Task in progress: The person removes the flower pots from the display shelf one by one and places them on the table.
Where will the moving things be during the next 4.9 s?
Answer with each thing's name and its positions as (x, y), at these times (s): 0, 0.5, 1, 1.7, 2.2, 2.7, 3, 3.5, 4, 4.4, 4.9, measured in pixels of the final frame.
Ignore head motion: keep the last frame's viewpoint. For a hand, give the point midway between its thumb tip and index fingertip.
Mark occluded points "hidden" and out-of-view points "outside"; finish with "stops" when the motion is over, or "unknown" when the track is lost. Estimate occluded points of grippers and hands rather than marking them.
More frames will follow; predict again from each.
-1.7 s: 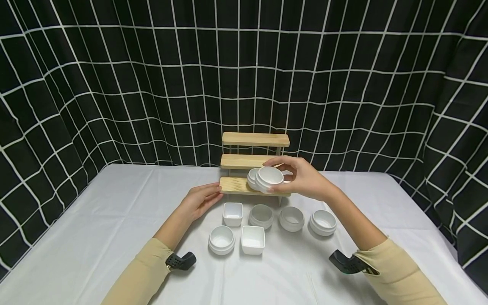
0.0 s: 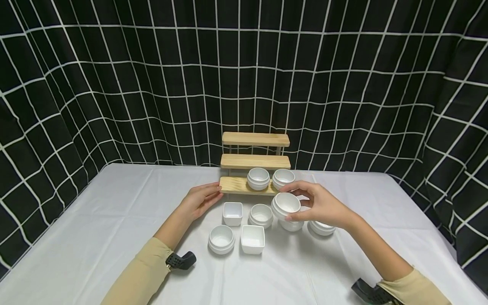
round white ceramic pot: (286, 206) (287, 214) (287, 222) (286, 229) (286, 233) (286, 236) (286, 237) stops
right hand: (291, 199) (291, 207) (291, 215) (289, 220) (289, 225) (289, 228) (289, 229) (289, 231) (289, 234) (289, 233) (291, 227)

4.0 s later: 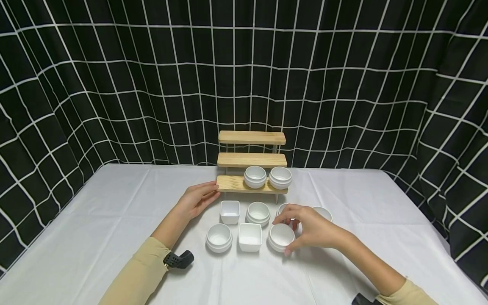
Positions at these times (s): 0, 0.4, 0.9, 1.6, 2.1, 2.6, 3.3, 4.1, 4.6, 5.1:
right hand: (286, 231) (286, 230) (287, 225) (290, 216) (293, 211) (296, 205) (302, 198) (296, 187) (290, 177) (285, 170)

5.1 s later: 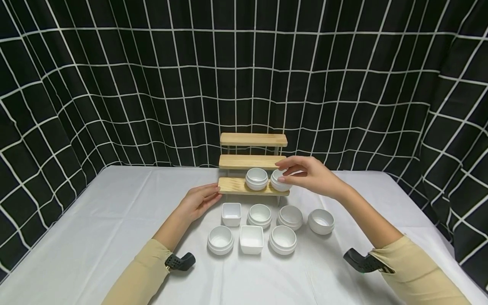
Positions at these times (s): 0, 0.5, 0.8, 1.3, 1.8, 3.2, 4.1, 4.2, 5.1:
right hand: (286, 172) (281, 165) (278, 163) (272, 162) (267, 162) (261, 175) (258, 176) stops

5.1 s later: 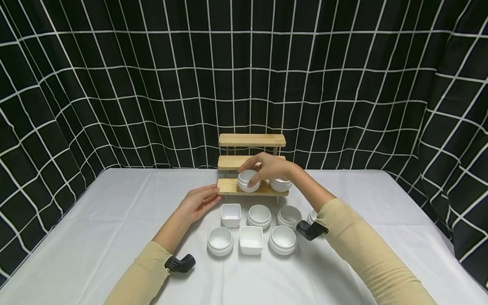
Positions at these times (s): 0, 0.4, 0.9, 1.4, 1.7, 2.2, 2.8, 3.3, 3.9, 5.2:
round white ceramic pot: (249, 180) (249, 179) (252, 176) (255, 177) (257, 178) (261, 181) (269, 186) (276, 192) (286, 199) (304, 217)
right hand: (254, 176) (255, 174) (257, 171) (261, 171) (263, 172) (266, 176) (274, 181) (280, 186) (289, 192) (305, 207)

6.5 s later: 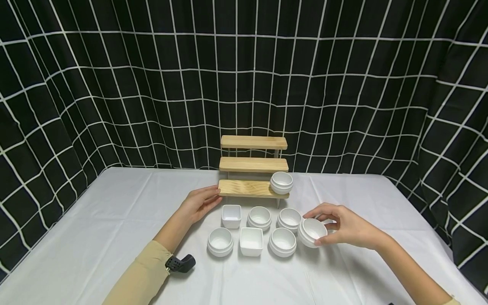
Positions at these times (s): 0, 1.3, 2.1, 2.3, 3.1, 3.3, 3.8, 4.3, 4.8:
round white ceramic pot: (313, 232) (314, 241) stops
right hand: (314, 223) (315, 233) (314, 234) (314, 234) (318, 227) (319, 225) (321, 219) (322, 214) (317, 205)

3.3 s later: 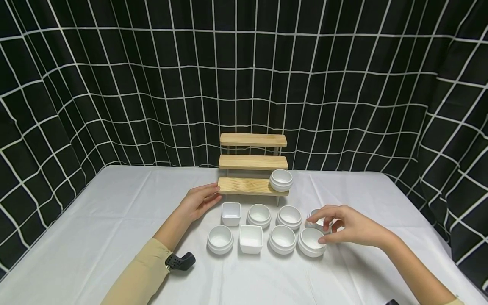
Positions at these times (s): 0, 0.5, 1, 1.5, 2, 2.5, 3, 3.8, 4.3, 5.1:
right hand: (318, 223) (321, 217) (321, 212) (316, 202) (314, 189) (309, 180) (302, 173) (294, 172) (291, 174) (285, 176)

